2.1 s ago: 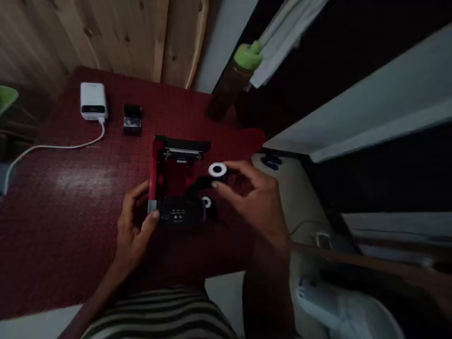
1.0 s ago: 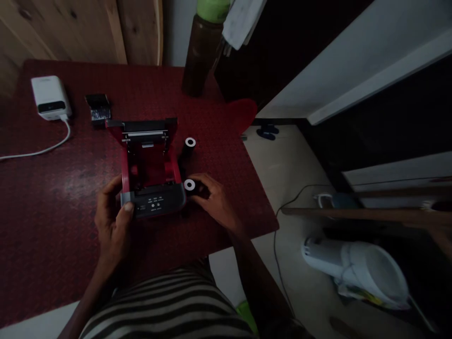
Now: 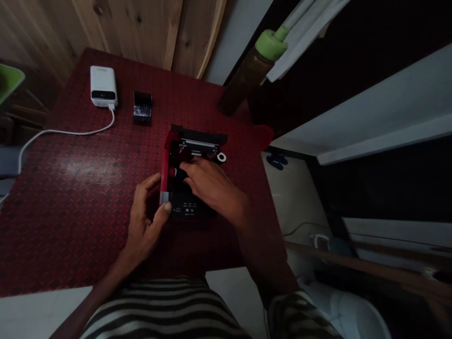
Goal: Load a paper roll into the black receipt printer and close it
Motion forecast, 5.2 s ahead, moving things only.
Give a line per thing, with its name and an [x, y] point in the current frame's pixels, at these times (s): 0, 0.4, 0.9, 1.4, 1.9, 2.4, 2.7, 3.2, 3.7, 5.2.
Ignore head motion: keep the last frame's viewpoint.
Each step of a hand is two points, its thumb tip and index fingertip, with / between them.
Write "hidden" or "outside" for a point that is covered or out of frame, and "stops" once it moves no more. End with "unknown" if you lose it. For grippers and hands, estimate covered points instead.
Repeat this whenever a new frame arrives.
black paper roll with white end: [183, 175] [185, 176] [185, 178] [193, 175] hidden hidden hidden hidden hidden [186, 176]
left hand: [168, 200]/[161, 176] [168, 200]/[161, 176] [169, 200]/[161, 176] [165, 157]/[159, 138] [179, 169]/[164, 142] [177, 179]/[164, 157] [169, 188]/[161, 170] [168, 192]/[160, 173] [170, 192]/[160, 175] [165, 195]/[161, 176]
right hand: [190, 178]/[180, 179] [188, 178]/[175, 177] [184, 186]/[185, 200] [198, 188]/[188, 193] [203, 198]/[193, 202] [196, 200]/[192, 200] [211, 213]/[224, 190] [196, 217]/[208, 197] [197, 217]/[208, 198] [186, 176]/[178, 175]

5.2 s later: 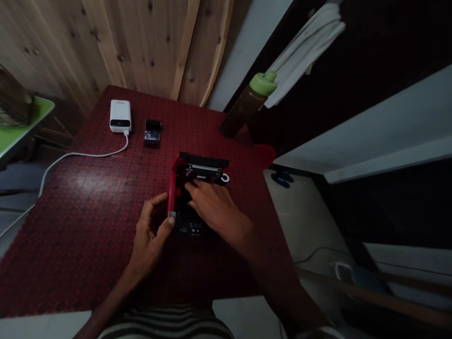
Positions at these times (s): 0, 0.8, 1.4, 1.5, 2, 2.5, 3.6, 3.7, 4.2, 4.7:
black paper roll with white end: [225, 179] [225, 179] [225, 179] [225, 179] [249, 184] [194, 199] [191, 195] [190, 196] [192, 197] hidden
black paper roll with white end: [191, 196] [245, 218] [226, 223] stops
left hand: [173, 214]/[168, 196] [172, 212]/[169, 196] [173, 212]/[168, 195] [172, 212]/[169, 194] [171, 212]/[168, 196] [171, 214]/[167, 196] [171, 215]/[168, 197] [171, 214]/[167, 196] [171, 183]/[165, 165] [182, 185]/[171, 167]
right hand: [191, 196]/[183, 194] [238, 222]/[237, 213] [240, 227]/[229, 214] [244, 207]/[237, 200] [236, 184]/[236, 177] [199, 205]/[191, 202] [199, 206]/[179, 209] [194, 210]/[182, 218] [206, 206]/[196, 212] [207, 222]/[196, 222]

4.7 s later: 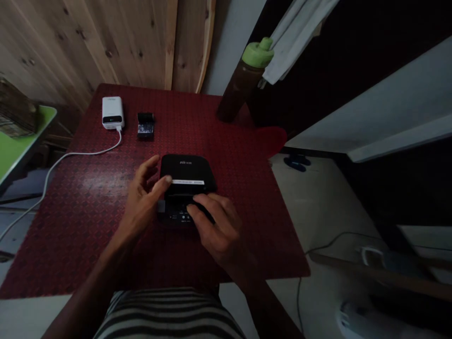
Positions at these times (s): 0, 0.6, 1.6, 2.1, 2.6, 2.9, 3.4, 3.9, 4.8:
black paper roll with white end: hidden hidden hidden [184, 186] [183, 183] [182, 182] [195, 183] [229, 152] [214, 159]
left hand: [169, 173]/[160, 157] [174, 187]/[165, 169] [165, 198]/[161, 181] [164, 198]/[162, 181] [161, 202]/[160, 185] stops
right hand: [196, 208]/[185, 208] [194, 205]/[184, 205] [202, 224]/[213, 204] [206, 224]/[215, 204] [183, 184]/[173, 183] [182, 183]/[172, 176] [201, 188]/[194, 179] [220, 155]/[225, 151] [216, 214]/[213, 201]

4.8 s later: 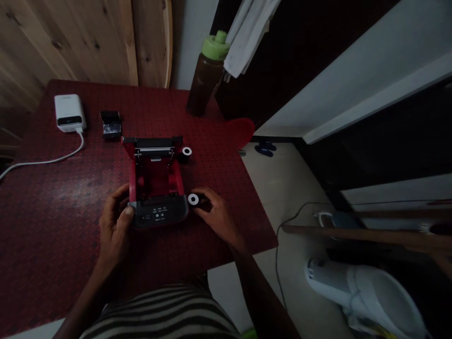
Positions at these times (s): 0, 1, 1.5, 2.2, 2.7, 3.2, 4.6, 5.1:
black paper roll with white end: [194, 202] [154, 182] [150, 184] [151, 183] hidden hidden [157, 185] [156, 183]
left hand: [131, 203]/[131, 187] [132, 204]/[132, 187] [132, 204]/[132, 187] [119, 180]/[114, 159] [137, 180]/[127, 164] [142, 190]/[134, 172] [136, 200]/[132, 182] [131, 204]/[131, 185]
right hand: [193, 208]/[189, 196] [162, 184]/[153, 187] [161, 194]/[149, 202] [162, 190]/[157, 198] [171, 201]/[159, 205] [167, 206]/[160, 208] [180, 219]/[182, 200] [162, 183]/[142, 181]

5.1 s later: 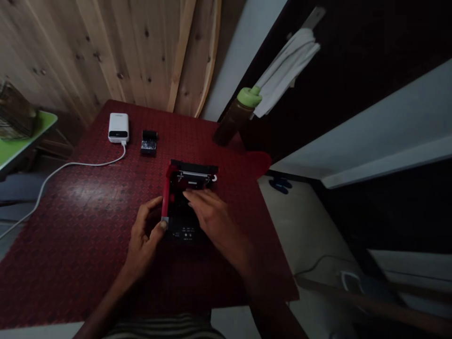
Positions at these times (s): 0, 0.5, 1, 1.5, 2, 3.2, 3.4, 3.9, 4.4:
black paper roll with white end: [214, 179] [214, 179] [214, 179] [214, 179] [214, 179] [183, 201] stops
black paper roll with white end: [186, 202] [185, 202] [212, 205] [217, 221] stops
right hand: [193, 202]/[175, 197] [185, 198]/[174, 194] [211, 212]/[208, 199] [212, 223]/[206, 214] [238, 216]/[229, 205] [196, 206]/[183, 205] [192, 203]/[181, 200] [193, 200]/[178, 193] [194, 216]/[174, 212]

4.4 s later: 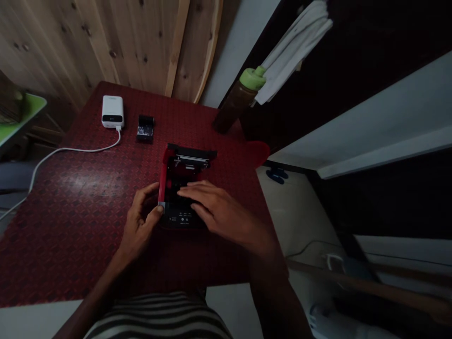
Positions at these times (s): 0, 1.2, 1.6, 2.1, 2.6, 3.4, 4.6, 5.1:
black paper roll with white end: [183, 188] hidden hidden hidden hidden [183, 188] [238, 167] [214, 166]
left hand: [163, 202]/[160, 185] [172, 191]/[164, 171] [170, 192]/[162, 173] [168, 198]/[162, 180] stops
right hand: [192, 201]/[171, 198] [193, 213]/[184, 207] [195, 217]/[191, 199] [195, 227]/[212, 202] [195, 226]/[209, 205] [203, 192]/[190, 185] [230, 170]/[234, 162] [207, 170]/[210, 164]

